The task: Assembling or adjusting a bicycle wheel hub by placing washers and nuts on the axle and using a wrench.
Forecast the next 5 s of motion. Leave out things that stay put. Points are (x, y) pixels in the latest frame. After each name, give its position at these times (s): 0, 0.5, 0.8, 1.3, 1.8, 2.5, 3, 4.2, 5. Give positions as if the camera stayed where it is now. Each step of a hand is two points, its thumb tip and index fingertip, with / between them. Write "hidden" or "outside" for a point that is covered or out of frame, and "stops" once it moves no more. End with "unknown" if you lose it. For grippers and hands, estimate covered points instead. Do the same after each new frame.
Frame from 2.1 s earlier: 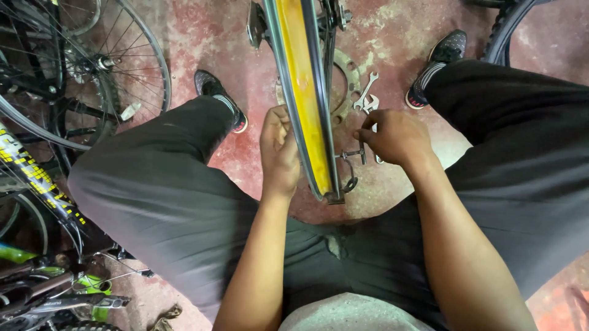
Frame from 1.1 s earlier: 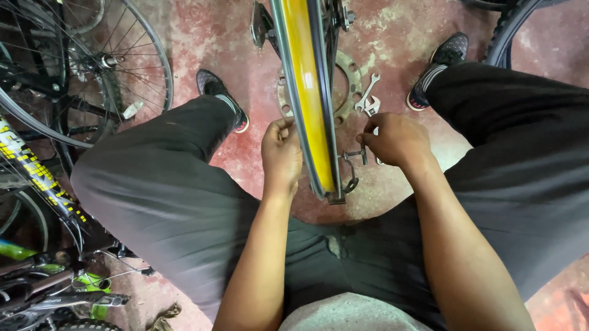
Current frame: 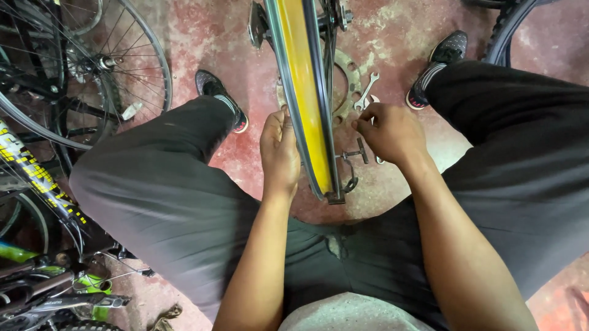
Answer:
left hand: (287, 107)/(299, 122) (287, 108)/(298, 120) (296, 112)/(300, 120) (317, 131)/(304, 130) (292, 115)/(299, 118) (316, 127)/(307, 115) (287, 111)/(303, 112) (312, 129)/(317, 125) (295, 113)/(307, 111)

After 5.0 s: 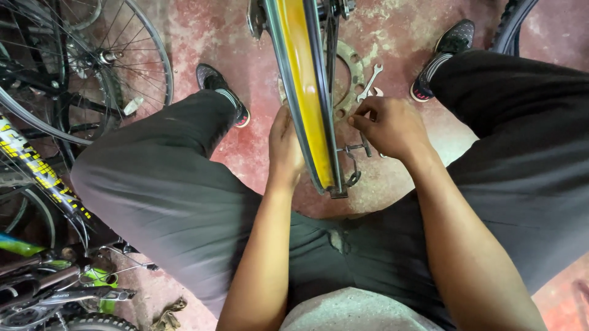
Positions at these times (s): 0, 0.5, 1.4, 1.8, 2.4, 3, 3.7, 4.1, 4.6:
bicycle wheel with yellow rim tape: (305, 90) (304, 89) (302, 89) (299, 87) (292, 89) (293, 91) (293, 92) (286, 92) (286, 91)
left hand: (295, 108)/(308, 106) (298, 111)/(314, 104) (314, 111)/(313, 106) (318, 121)/(317, 117) (321, 123)/(320, 120) (301, 144)/(300, 141) (298, 148)/(295, 144) (301, 149)/(298, 145) (304, 150)/(301, 146)
right hand: (354, 122)/(359, 120) (354, 123)/(358, 122) (353, 126)/(357, 123) (339, 148)/(328, 143) (339, 151)/(324, 139) (345, 139)/(334, 133) (344, 140)/(336, 131) (332, 155)/(327, 141) (334, 159)/(330, 150)

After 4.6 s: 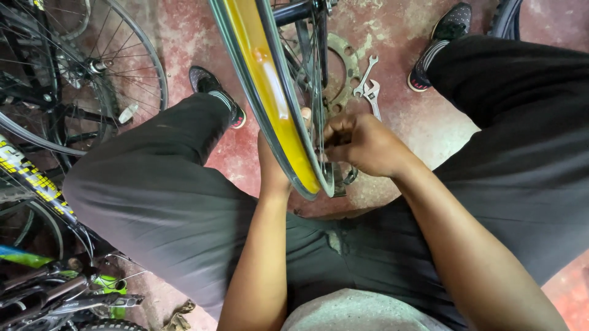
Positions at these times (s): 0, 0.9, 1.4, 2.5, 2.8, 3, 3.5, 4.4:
silver ring-shaped spoke wrench: (322, 151) (338, 125) (336, 131) (324, 144) (320, 146) (318, 149) (319, 151) (320, 154)
right hand: (325, 160)/(320, 150) (350, 124)/(339, 113) (344, 128)/(334, 116) (331, 157)/(316, 150) (324, 157)/(313, 151) (318, 161)/(314, 148) (319, 165)/(315, 147) (321, 165)/(322, 150)

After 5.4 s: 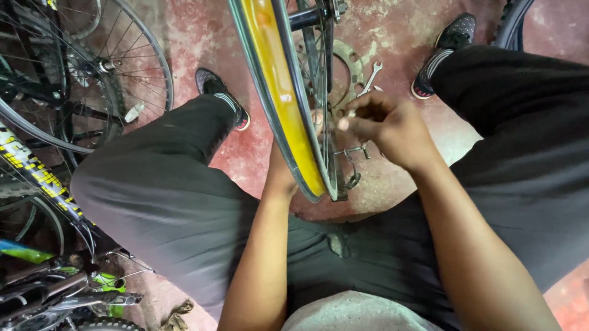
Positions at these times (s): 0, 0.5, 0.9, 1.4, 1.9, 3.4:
silver ring-shaped spoke wrench: (349, 116) (344, 132) (334, 150) (331, 152) (326, 157) (324, 159)
right hand: (348, 129)/(349, 114) (337, 146)/(342, 128) (332, 163)/(335, 146) (330, 165)/(331, 153) (328, 173)/(328, 161) (327, 160)/(324, 158)

